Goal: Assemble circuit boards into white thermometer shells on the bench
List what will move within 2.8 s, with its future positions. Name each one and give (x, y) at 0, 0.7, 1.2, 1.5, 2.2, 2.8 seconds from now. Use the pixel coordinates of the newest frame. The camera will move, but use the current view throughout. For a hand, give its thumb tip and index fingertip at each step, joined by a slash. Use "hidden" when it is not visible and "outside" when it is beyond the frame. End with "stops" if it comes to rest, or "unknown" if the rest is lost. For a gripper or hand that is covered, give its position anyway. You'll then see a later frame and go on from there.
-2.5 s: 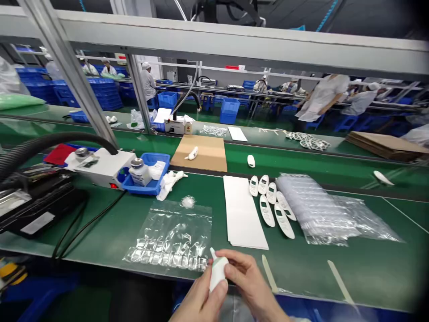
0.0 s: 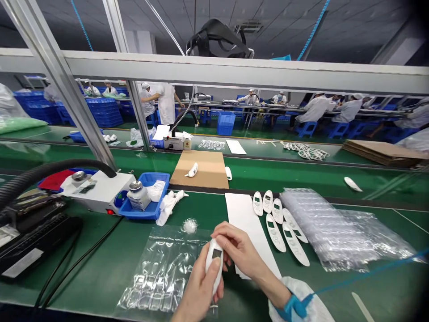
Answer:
assembled white thermometer: (214, 266) (199, 229) (211, 176) (211, 164) (179, 155) (179, 155)
assembled white thermometer: (193, 170) (193, 170) (195, 167) (197, 164) (193, 155) (191, 153)
left hand: (220, 255)/(221, 247) (206, 235)/(196, 217) (199, 173)/(196, 170) (200, 167)/(198, 165) (194, 152)/(190, 150) (194, 154)/(190, 152)
right hand: (215, 241)/(211, 243) (197, 228)/(196, 215) (208, 170)/(211, 169) (211, 159)/(211, 160) (206, 150)/(208, 151) (228, 173)/(229, 173)

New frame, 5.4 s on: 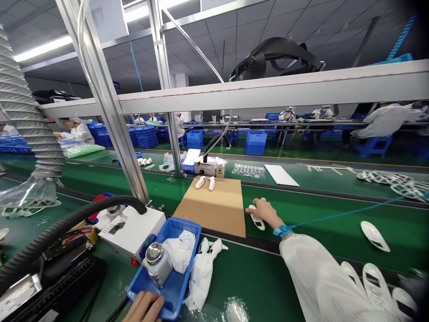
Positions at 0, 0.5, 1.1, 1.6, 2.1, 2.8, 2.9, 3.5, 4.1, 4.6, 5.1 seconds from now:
white thermometer front shell: (257, 218) hidden hidden hidden (277, 264) stops
white thermometer front shell: (375, 236) (346, 213) (261, 266) (265, 292) (256, 276) stops
thermometer body with circuit board: (218, 247) (218, 247) (218, 247) (218, 247) (216, 254) outside outside outside outside outside outside
white wiping cloth: (200, 279) (200, 279) (200, 279) (201, 296) (144, 285) (136, 291) stops
right hand: (247, 208)/(252, 206) (331, 213)/(337, 212) (272, 269)/(251, 271) (241, 272)/(229, 257) (221, 269)/(212, 271) unknown

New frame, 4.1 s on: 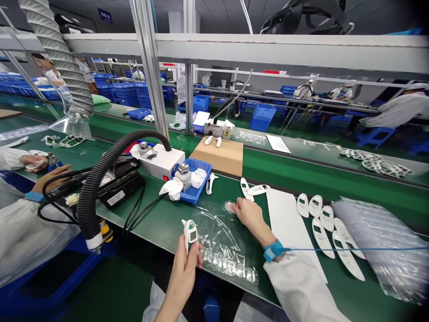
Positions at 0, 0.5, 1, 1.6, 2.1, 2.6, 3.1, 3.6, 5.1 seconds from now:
white thermometer front shell: (259, 190) (259, 190) (259, 190) (259, 190) (257, 191) (226, 278) (204, 263) (208, 267) (100, 275)
thermometer body with circuit board: (191, 240) (185, 249) (188, 256) (192, 260) (187, 258) (210, 270) (190, 266) (193, 270) (92, 289)
left hand: (198, 242)/(198, 242) (188, 245)/(191, 243) (189, 250)/(193, 252) (195, 254)/(198, 252) (195, 257)/(198, 246) (220, 273)/(213, 267) (206, 264)/(201, 272) (207, 269)/(203, 274) (70, 278)/(96, 277)
right hand: (234, 205)/(237, 211) (209, 241)/(211, 248) (208, 239)/(212, 249) (229, 225)/(231, 232) (269, 191)/(258, 188) (228, 257)/(226, 265) (227, 226)/(228, 232) (215, 237)/(217, 248) (95, 255)/(93, 274)

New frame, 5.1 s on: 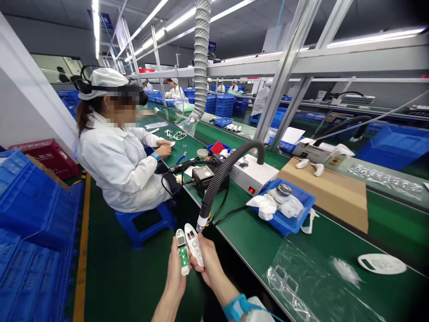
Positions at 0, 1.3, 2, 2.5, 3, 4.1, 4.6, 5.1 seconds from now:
white thermometer front shell: (194, 246) (244, 296) (253, 301) outside outside hidden outside outside
thermometer body with circuit board: (182, 251) (210, 281) (244, 294) outside outside hidden outside outside
left hand: (181, 235)/(191, 245) (204, 258)/(217, 262) (243, 281)/(240, 267) outside outside outside outside outside
right hand: (199, 229)/(191, 242) (249, 282)/(229, 281) (243, 303)/(236, 278) outside/(300, 310) outside outside outside outside

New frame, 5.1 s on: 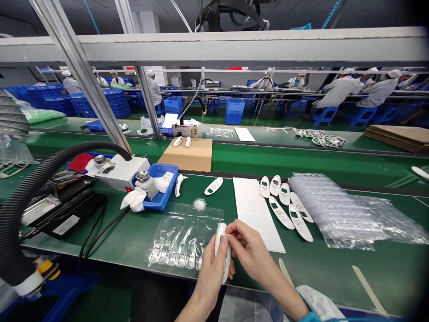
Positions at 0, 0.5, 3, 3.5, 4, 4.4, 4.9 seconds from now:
white thermometer front shell: (223, 253) (202, 235) hidden (189, 141) stops
thermometer body with circuit board: (220, 251) (199, 235) hidden (189, 141) stops
thermometer body with circuit board: (180, 185) (180, 185) (180, 185) (180, 185) (180, 185) (183, 189) (190, 248)
left hand: (223, 233)/(232, 244) (195, 224)/(206, 228) unknown
right hand: (227, 233)/(228, 240) (207, 238)/(208, 233) (180, 142)/(183, 139) (205, 149)/(205, 148) (195, 187)/(196, 188) (181, 196)/(185, 192) (194, 236)/(193, 238)

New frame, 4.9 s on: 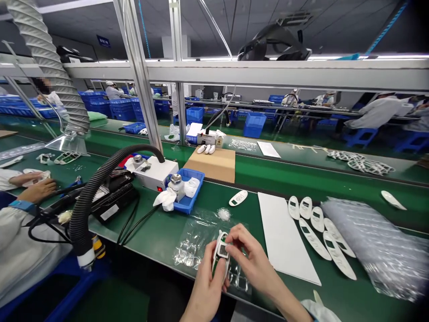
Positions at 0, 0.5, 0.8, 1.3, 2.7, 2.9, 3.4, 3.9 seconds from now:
white thermometer front shell: (238, 198) (238, 198) (239, 196) (215, 260) (185, 282) (187, 283) (185, 284) (176, 287)
thermometer body with circuit board: (221, 256) (205, 264) (197, 263) (179, 278) (166, 282) (168, 283) (165, 283) (154, 291)
left hand: (224, 255)/(221, 242) (210, 255)/(205, 247) (204, 256)/(205, 258) (193, 272)/(193, 274) (181, 279)/(180, 281) (184, 279)/(182, 282) (181, 280)/(180, 283) (171, 285)/(171, 287)
right hand: (229, 243)/(228, 246) (227, 216)/(226, 222) (234, 203)/(227, 203) (216, 238)/(210, 225) (192, 253)/(192, 262) (192, 254)/(191, 263) (189, 257)/(190, 263) (167, 276)/(175, 276)

